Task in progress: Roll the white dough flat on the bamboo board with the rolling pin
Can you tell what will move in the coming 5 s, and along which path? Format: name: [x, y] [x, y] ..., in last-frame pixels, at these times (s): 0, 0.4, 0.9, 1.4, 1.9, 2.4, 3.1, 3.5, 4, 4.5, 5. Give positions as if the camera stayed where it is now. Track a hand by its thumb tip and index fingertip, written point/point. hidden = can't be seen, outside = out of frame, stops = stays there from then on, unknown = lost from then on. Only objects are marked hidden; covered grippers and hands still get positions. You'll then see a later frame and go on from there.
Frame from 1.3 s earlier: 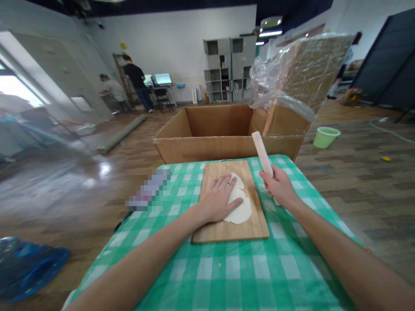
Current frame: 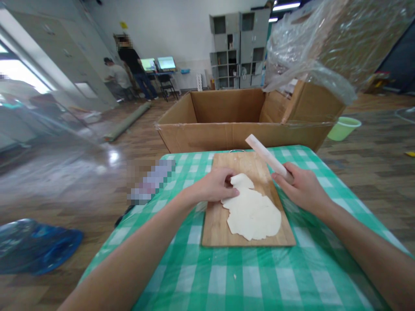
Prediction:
flat white dough: [252, 210] [248, 203] [250, 203] [248, 207] [247, 207] [246, 212] [247, 220] stops
pale wooden rolling pin: [270, 160] [269, 160] [268, 162] [268, 163] [266, 165] [266, 165] [265, 166] [265, 166] [265, 168] stops
left hand: [239, 193]/[236, 186] [236, 178]/[233, 176] [233, 192]/[237, 191] [235, 194]/[236, 190] [232, 191]/[232, 193] [238, 197]/[229, 200] [249, 207]/[234, 206] [236, 209]/[239, 209] [229, 199]/[240, 189] [226, 202]/[240, 188] [224, 197]/[239, 187]
right hand: [274, 175]/[279, 178] [274, 176]/[279, 178] [273, 177]/[278, 180] [274, 178]/[278, 180] [272, 180]/[279, 183] [272, 180]/[279, 184] [272, 181]/[278, 183] [272, 181]/[279, 183] [272, 182]/[277, 183] stops

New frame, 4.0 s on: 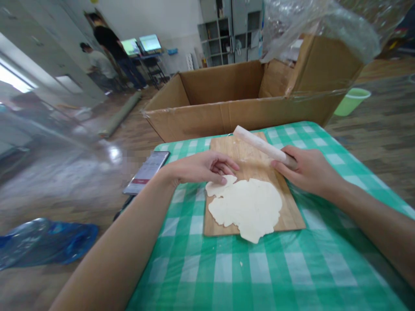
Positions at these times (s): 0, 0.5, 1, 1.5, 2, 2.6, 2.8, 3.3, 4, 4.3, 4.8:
flat white dough: [248, 206] [248, 208] [247, 207] [247, 208] [247, 208] [248, 208] [247, 208] [246, 216] [247, 185] stops
pale wooden rolling pin: [267, 149] [269, 151] [268, 151] [268, 152] [267, 153] [267, 154] [266, 154] [264, 153] [270, 143] [272, 139] [254, 172]
left hand: [228, 186]/[240, 174] [226, 189]/[240, 173] [223, 184]/[239, 172] [225, 185]/[238, 170] [224, 184]/[238, 170] [222, 186]/[238, 171] [223, 186]/[238, 170] [239, 205]/[228, 198] [236, 179]/[223, 189] [229, 158]/[225, 159] [236, 140]/[238, 136]
right hand: [275, 164]/[281, 164] [274, 165]/[283, 167] [275, 166]/[282, 167] [274, 166]/[281, 167] [273, 167]/[281, 168] [272, 168]/[280, 169] [273, 168]/[280, 170] [273, 167]/[281, 168] [278, 158]/[285, 162] [280, 153]/[285, 157] [264, 178]/[263, 170]

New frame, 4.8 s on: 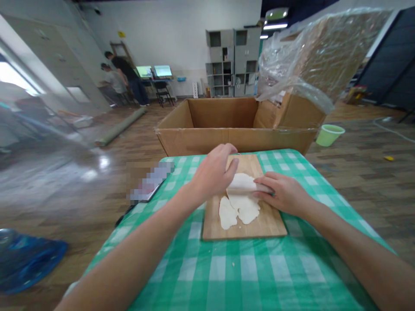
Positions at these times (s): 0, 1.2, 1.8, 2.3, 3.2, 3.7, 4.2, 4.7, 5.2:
pale wooden rolling pin: [247, 187] [243, 189] [267, 169] [271, 167] [269, 169] [256, 180] [247, 206] [241, 193] [247, 212]
left hand: [235, 159]/[236, 156] [215, 174]/[219, 168] [236, 225]/[223, 213] [229, 214]/[237, 200] [244, 233]/[254, 216] [229, 232]/[240, 216] [240, 193]/[237, 182] [232, 176]/[231, 171] [239, 206]/[232, 191]
right hand: [256, 192]/[255, 186] [261, 199]/[259, 188] [276, 184]/[280, 190] [279, 183]/[283, 191] [277, 186]/[282, 195] [271, 195]/[275, 198] [255, 205]/[257, 201] unknown

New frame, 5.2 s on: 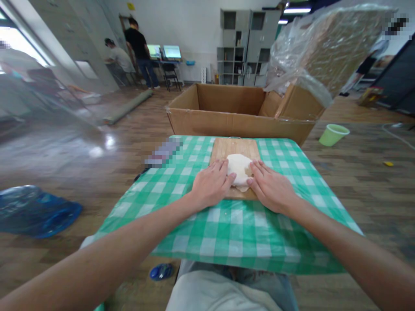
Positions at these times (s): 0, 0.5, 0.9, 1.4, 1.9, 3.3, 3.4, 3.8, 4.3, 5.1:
pale wooden rolling pin: [240, 182] [240, 187] [241, 182] [236, 167] [237, 173] [240, 180] [239, 172] [237, 163] [239, 169] [238, 183]
left hand: [234, 176]/[230, 165] [233, 199]/[229, 172] [235, 176]/[229, 162] [233, 150]/[231, 145] [234, 162]/[230, 154] [236, 170]/[231, 157] [237, 159]/[230, 149] [233, 146]/[233, 142] [237, 155]/[231, 146] [238, 194]/[230, 170]
right hand: [248, 180]/[250, 165] [247, 200]/[252, 176] [247, 182]/[250, 167] [244, 155]/[245, 150] [244, 166]/[245, 155] [248, 175]/[247, 163] [247, 164]/[246, 156] [246, 146]/[246, 141] [245, 161]/[245, 154] [243, 206]/[249, 173]

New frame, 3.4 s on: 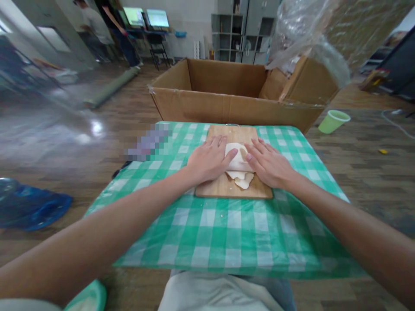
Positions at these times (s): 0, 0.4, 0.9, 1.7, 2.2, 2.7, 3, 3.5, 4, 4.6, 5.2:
pale wooden rolling pin: [237, 166] [235, 155] [236, 163] [236, 180] [237, 176] [236, 164] [236, 161] [236, 158] [235, 155] [239, 162] [240, 184]
left hand: [235, 152]/[227, 139] [231, 135]/[231, 130] [235, 146]/[228, 136] [235, 192]/[227, 165] [238, 180]/[229, 154] [235, 151]/[231, 139] [236, 143]/[231, 135] [234, 141]/[235, 134] [232, 136]/[234, 131] [242, 153]/[229, 137] [239, 204]/[228, 169]
right hand: [247, 158]/[245, 147] [245, 136]/[245, 130] [245, 154]/[243, 145] [242, 206]/[249, 169] [242, 190]/[246, 162] [246, 161]/[247, 147] [244, 155]/[245, 143] [243, 145]/[246, 139] [246, 138]/[244, 137] [247, 160]/[252, 150] [244, 211]/[257, 171]

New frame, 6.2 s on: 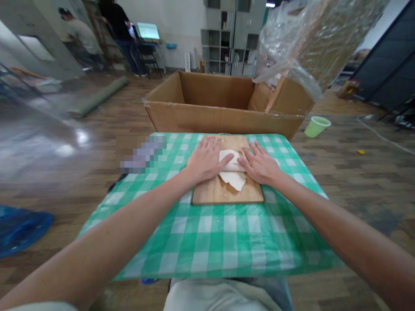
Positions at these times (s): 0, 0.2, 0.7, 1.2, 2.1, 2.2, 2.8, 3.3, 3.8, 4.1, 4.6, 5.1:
pale wooden rolling pin: [231, 167] [229, 159] [227, 157] [230, 164] [226, 172] [225, 168] [222, 148] [221, 146] [221, 151] [223, 159] [225, 167] [225, 153]
left hand: [231, 156]/[220, 140] [226, 143]/[222, 136] [224, 141]/[226, 137] [230, 154]/[222, 146] [221, 175]/[214, 159] [218, 163]/[213, 154] [219, 139]/[220, 135] [216, 133]/[217, 127] [221, 146]/[219, 143] [224, 158]/[214, 150] [228, 180]/[214, 162] [226, 142]/[218, 135]
right hand: [239, 160]/[243, 148] [238, 147]/[242, 140] [239, 147]/[236, 146] [244, 165]/[247, 154] [234, 183]/[241, 160] [233, 172]/[240, 155] [223, 138]/[230, 133] [222, 135]/[228, 134] [226, 148]/[233, 142] [227, 167]/[235, 149] [234, 178]/[234, 162] unknown

